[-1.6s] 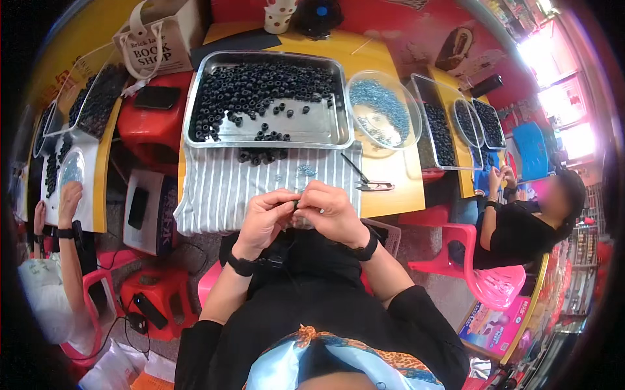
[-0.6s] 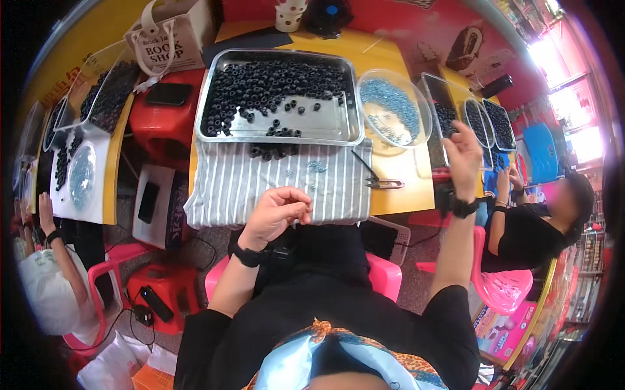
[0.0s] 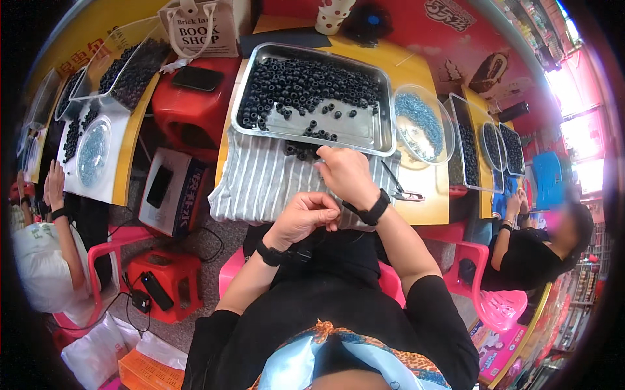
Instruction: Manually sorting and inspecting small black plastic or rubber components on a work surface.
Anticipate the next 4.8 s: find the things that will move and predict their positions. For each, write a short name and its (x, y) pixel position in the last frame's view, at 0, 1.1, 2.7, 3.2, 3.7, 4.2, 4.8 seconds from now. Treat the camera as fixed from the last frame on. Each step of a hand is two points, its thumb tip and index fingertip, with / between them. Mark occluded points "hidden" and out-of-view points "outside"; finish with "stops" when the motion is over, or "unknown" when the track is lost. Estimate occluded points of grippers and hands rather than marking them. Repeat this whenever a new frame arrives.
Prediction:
small black ring component: hidden (332, 202) (333, 185) stops
left hand: (333, 211)/(336, 212) (328, 205)/(331, 196) (345, 207)/(349, 200) (351, 207)/(353, 202) (352, 210)/(356, 204) (357, 203)/(354, 211) (354, 204)/(353, 208)
right hand: (321, 163)/(326, 159) (346, 197)/(349, 194) (353, 205)/(352, 202) (360, 206)/(361, 203) (360, 208)/(360, 204) (364, 209)/(366, 209) (364, 207)/(364, 207)

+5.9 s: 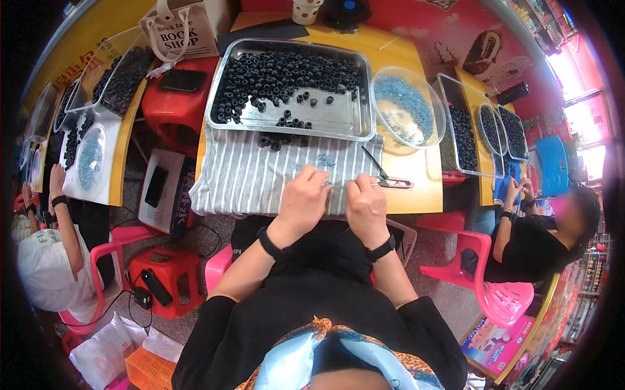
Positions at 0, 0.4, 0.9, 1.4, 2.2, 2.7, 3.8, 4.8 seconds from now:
small black ring component: hidden hidden hidden (323, 201) (307, 195) (306, 197) (304, 200) (304, 191)
left hand: (328, 184)/(326, 179) (311, 181)/(311, 170) (310, 189)/(310, 184) (315, 199)/(319, 193) (300, 196)/(309, 187) (298, 198)/(307, 191) (296, 202)/(306, 197) (296, 191)/(304, 185)
right hand: (353, 194)/(354, 194) (354, 194)/(353, 192) (321, 205)/(323, 201) (328, 208)/(329, 204) (337, 186)/(336, 186) (330, 129)/(325, 125) (324, 122)/(324, 117) (354, 189)/(357, 185)

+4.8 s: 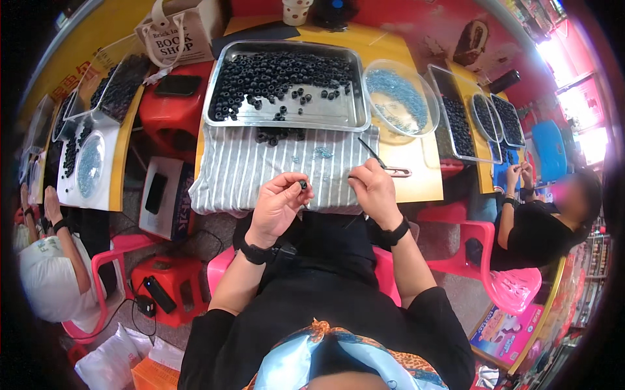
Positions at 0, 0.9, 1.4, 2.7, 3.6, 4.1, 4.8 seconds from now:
small black ring component: (303, 184) (306, 189) (304, 203) hidden hidden hidden hidden
left hand: (295, 185)/(303, 178) (300, 188)/(309, 180) (302, 201)/(309, 172) unknown
right hand: (353, 181)/(355, 177) (309, 197)/(314, 194) (305, 215)/(304, 203) (347, 158)/(345, 142) (331, 183)/(330, 173) (331, 185)/(335, 182) (316, 187)/(315, 175)

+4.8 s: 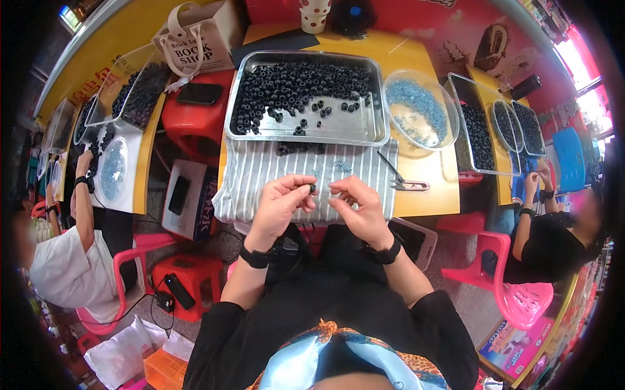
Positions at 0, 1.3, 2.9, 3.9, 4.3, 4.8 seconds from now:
small black ring component: (312, 187) hidden (334, 205) (335, 198) (340, 202) (340, 203)
thin metal pin tool: hidden (323, 207) hidden (349, 196) hidden hidden
left hand: (307, 188)/(314, 179) (318, 205)/(322, 199) (328, 206)/(334, 199) (328, 197)/(337, 191) (332, 202)/(339, 194) (332, 204)/(339, 197)
right hand: (333, 200)/(333, 189) (327, 208)/(327, 205) (342, 209)/(344, 207) (358, 197)/(360, 194) (341, 208)/(347, 207) (339, 211)/(345, 210)

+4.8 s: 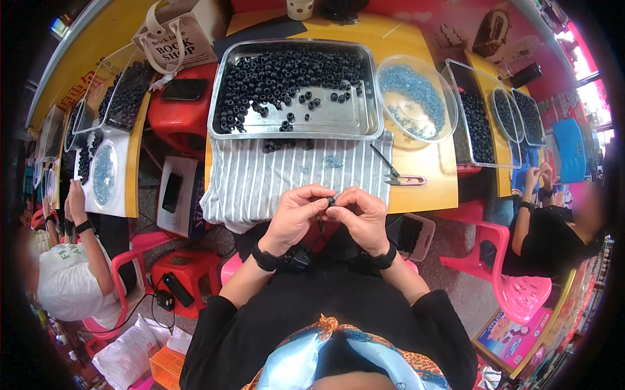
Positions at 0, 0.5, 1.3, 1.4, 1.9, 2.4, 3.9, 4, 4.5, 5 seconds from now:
small black ring component: (331, 201) (329, 203) (327, 219) (328, 220) hidden hidden hidden hidden hidden hidden
handful of black ring components: hidden hidden hidden hidden hidden hidden hidden (306, 84) (270, 127) (279, 125)
left hand: (323, 202)/(330, 194) (323, 204)/(331, 198) (323, 216)/(328, 178) (323, 218)/(332, 183) (329, 213)/(340, 192) (307, 196)/(319, 182) (264, 148)/(274, 140) (271, 147)/(286, 141) (262, 138)/(283, 131) (267, 143)/(283, 135)
right hand: (331, 209)/(337, 208) (331, 210)/(335, 209) (326, 228)/(324, 220) (327, 229)/(326, 222) (328, 221)/(328, 216) (456, 154)/(457, 146) (332, 74)/(339, 75) (299, 82)/(308, 80) (265, 136)/(278, 129) (278, 125)/(290, 124)

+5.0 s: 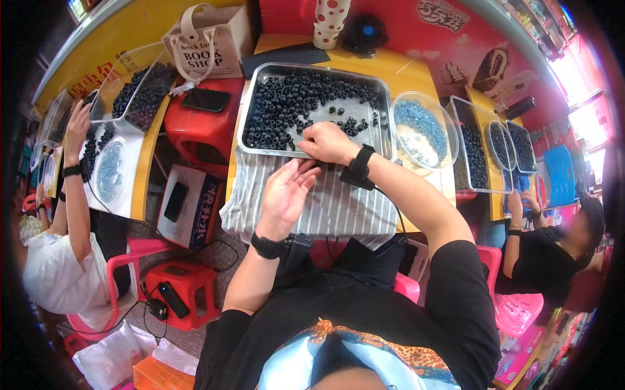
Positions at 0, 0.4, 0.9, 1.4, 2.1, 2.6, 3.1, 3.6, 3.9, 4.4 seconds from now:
handful of black ring components: (307, 146) (321, 139) hidden hidden (316, 187) stops
handful of black ring components: hidden hidden (342, 141) (342, 141) (331, 140) (318, 149) (324, 148) (319, 160) (316, 167) (310, 181)
left hand: (291, 162)/(305, 156) (316, 191)/(315, 184) (320, 203)/(299, 175) (317, 206)/(300, 172) (324, 201)/(296, 176) (308, 198)/(295, 175) (310, 200)/(298, 176) (320, 200)/(290, 170) (318, 202)/(290, 173) (322, 201)/(294, 171)
right hand: (300, 146)/(309, 147) (313, 141)/(322, 140) (300, 184)/(307, 181) (302, 187)/(304, 180) (338, 137)/(337, 134) (312, 158)/(318, 148) (314, 149)/(326, 146) (302, 176)/(312, 174) (298, 183)/(306, 178) (372, 175)/(373, 173)

